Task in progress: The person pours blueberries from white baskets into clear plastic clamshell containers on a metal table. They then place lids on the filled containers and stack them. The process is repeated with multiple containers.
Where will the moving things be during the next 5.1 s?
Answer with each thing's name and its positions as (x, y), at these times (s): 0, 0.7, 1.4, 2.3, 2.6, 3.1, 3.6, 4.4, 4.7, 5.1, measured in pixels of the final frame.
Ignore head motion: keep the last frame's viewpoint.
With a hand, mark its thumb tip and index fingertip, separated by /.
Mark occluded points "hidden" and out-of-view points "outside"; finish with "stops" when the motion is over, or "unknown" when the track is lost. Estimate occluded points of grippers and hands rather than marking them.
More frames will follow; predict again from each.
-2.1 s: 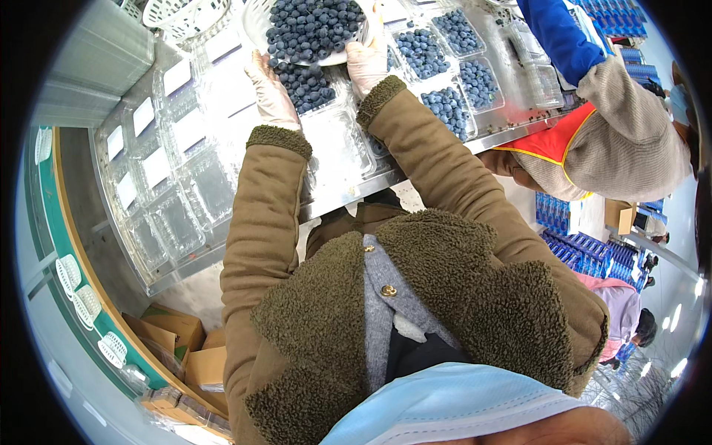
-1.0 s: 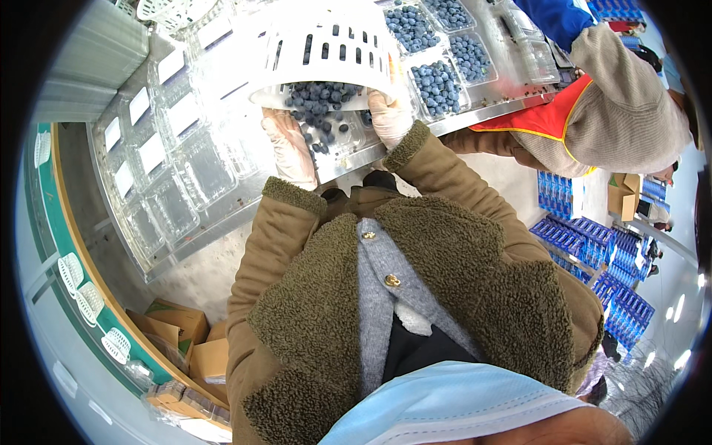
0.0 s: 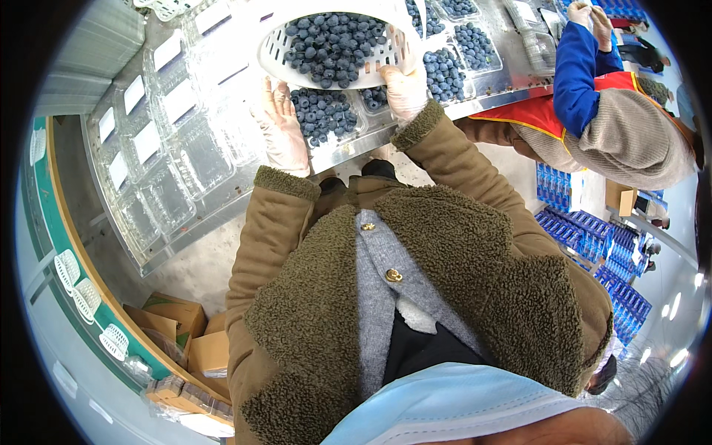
white plastic basket: (336, 40) (342, 39) (224, 18) (213, 19) (219, 18) (229, 14) (243, 14) (304, 4) (259, 19) (285, 18)
right hand: (382, 69)/(384, 39) (387, 66)/(399, 34) (282, 2)/outside (253, 1)/outside (254, 5)/outside (266, 9)/outside (282, 20)/outside (345, 31)/(346, 8) (308, 41)/(308, 22) (334, 64)/(330, 29)

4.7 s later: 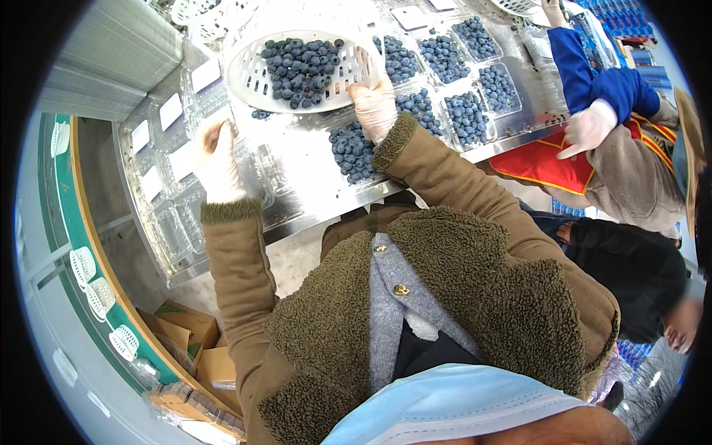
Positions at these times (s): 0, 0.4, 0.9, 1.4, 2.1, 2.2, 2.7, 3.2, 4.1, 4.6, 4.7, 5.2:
white plastic basket: (303, 58) (328, 60) (509, 181) (520, 225) (516, 201) (512, 196) (468, 91) (288, 84) (307, 69) (302, 42) (284, 48) (295, 28)
left hand: (228, 125)/(223, 120) (195, 147)/(190, 138) outside (508, 160)/(511, 147) (468, 193)/(463, 181) (468, 195)/(463, 181) (350, 158)/(334, 133) (244, 160)/(250, 132) (243, 152)/(254, 125) (215, 108)/(234, 89) (220, 91)/(242, 76) (228, 82)/(249, 67)
right hand: (349, 84)/(348, 65) (373, 109)/(369, 74) (503, 230)/(520, 202) (502, 255)/(517, 243) (507, 234)/(519, 219) (513, 231)/(527, 212) (493, 136)/(510, 99) (333, 99)/(346, 60) (353, 99)/(352, 65) (342, 60)/(347, 34) (328, 62)/(335, 27) (331, 42)/(341, 11)

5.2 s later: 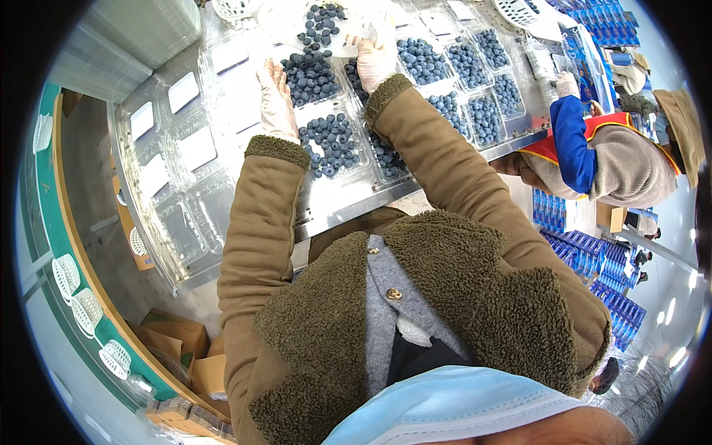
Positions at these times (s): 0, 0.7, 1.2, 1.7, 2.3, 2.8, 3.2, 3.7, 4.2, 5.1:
white plastic basket: (325, 22) (382, 61) (513, 136) (535, 205) (550, 181) (412, 52) (372, 49) (311, 29) (195, 113) (140, 250)
clear plastic clamshell container: (309, 78) (309, 78) (309, 78) (309, 78) (309, 78) (309, 78) (309, 78) (309, 78) (357, 64) (364, 61)
left hand: (254, 72)/(270, 58) (328, 105)/(304, 78) (475, 151)/(471, 127) (511, 212)/(511, 193) (516, 191)/(516, 160) (371, 74)/(349, 49) (332, 91)/(313, 71) (298, 76)/(266, 61) (232, 160)/(211, 141) (178, 278)/(154, 274)
right hand: (361, 42)/(374, 12) (413, 101)/(414, 72) (550, 203)/(584, 187) (518, 197)/(520, 193) (523, 181)/(522, 175) (381, 78)/(375, 70) (357, 124)/(356, 111) (413, 108)/(411, 85) (377, 115)/(362, 84) (386, 94)/(376, 68)

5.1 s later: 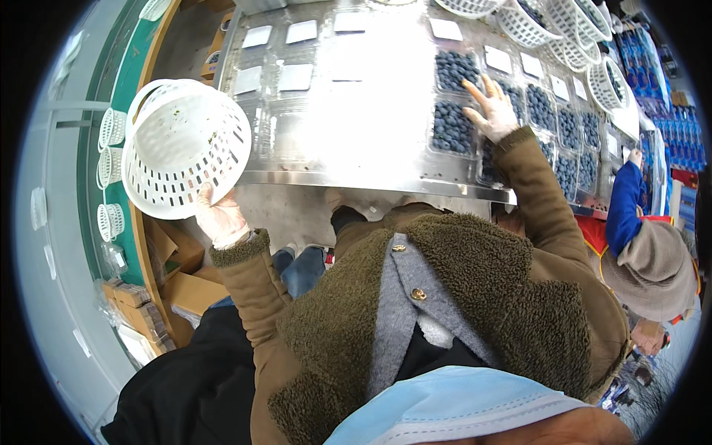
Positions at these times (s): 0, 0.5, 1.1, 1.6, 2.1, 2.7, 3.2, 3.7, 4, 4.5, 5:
white plastic basket: (186, 148) (172, 122) (182, 128) (201, 156) (186, 157) (189, 144) (185, 151) (180, 156) (175, 157) (191, 118) (208, 102)
white plastic basket: hidden hidden hidden (207, 99) (207, 99) (207, 99) (207, 99) (207, 102) (199, 112) (214, 94) (234, 97)
clear plastic clamshell container: (245, 109) (243, 119) (300, 107) (253, 93) stops
left hand: (207, 185)/(188, 173) (179, 155)/(172, 146) (189, 164)/(185, 154) (213, 190)/(210, 178) (192, 182)/(194, 174) (196, 165)/(200, 164) (191, 178)/(191, 178) (188, 184)/(185, 184) (182, 185)/(179, 186) (190, 137)/(191, 136) (206, 114)/(208, 115)
right hand: (467, 112)/(466, 83) (272, 108)/(264, 79) (330, 94)/(324, 62) (232, 123)/(226, 86) (203, 142)/(202, 135) (211, 140)/(211, 138) (217, 106)/(219, 108) (217, 111)/(219, 109) (212, 122)/(212, 119) (228, 110)/(232, 106) (248, 116)/(253, 110)

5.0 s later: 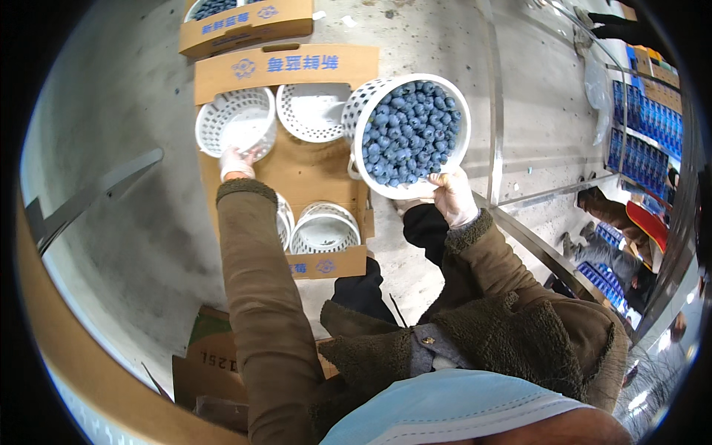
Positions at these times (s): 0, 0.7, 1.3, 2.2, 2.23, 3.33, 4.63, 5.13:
white plastic basket: (236, 122) (241, 104) (241, 104) hidden hidden hidden hidden hidden
white plastic basket: (408, 135) (414, 161) (649, 359) hidden hidden hidden (181, 373) (204, 429)
left hand: (236, 149)/(239, 148) (260, 176)/(270, 168) (544, 417)/(558, 307) unknown
right hand: (431, 176)/(428, 155) (429, 196)/(425, 183) (584, 340)/(584, 312) (625, 410)/(624, 402) (625, 411)/(625, 402) outside (357, 326)/(405, 232) (363, 343)/(372, 303)

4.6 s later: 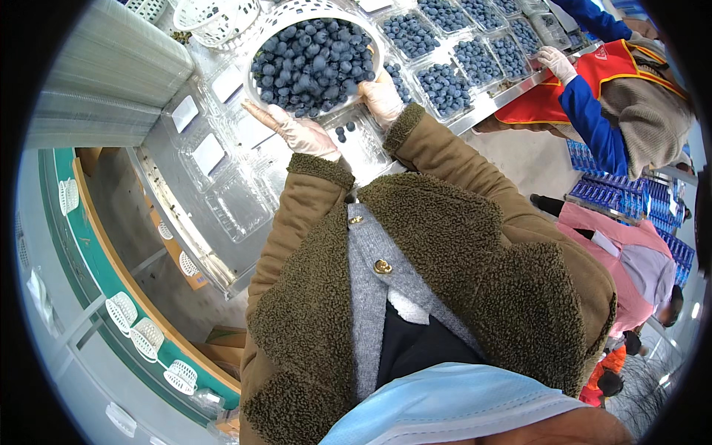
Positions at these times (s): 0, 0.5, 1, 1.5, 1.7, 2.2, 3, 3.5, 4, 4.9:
white plastic basket: (313, 61) (317, 66) (316, 62) (301, 46) (295, 35) (294, 33) (297, 24) (301, 17) (240, 37) (236, 60)
left hand: (274, 106)/(244, 99) (265, 113)/(247, 95) (277, 104)/(246, 97) (264, 90)/(241, 80) (265, 68)/(234, 65) (250, 70)/(240, 68) (265, 60)/(243, 50) (265, 54)/(244, 41) (200, 85)/(201, 72) (209, 104)/(196, 101)
right hand: (356, 90)/(353, 61) (358, 87)/(350, 67) (358, 83)/(354, 64) (349, 69)/(356, 32) (339, 53)/(348, 17) (336, 44)/(332, 8) (336, 37)/(331, 4) (339, 33)/(341, 13) (288, 48)/(286, 9) (277, 60)/(274, 49)

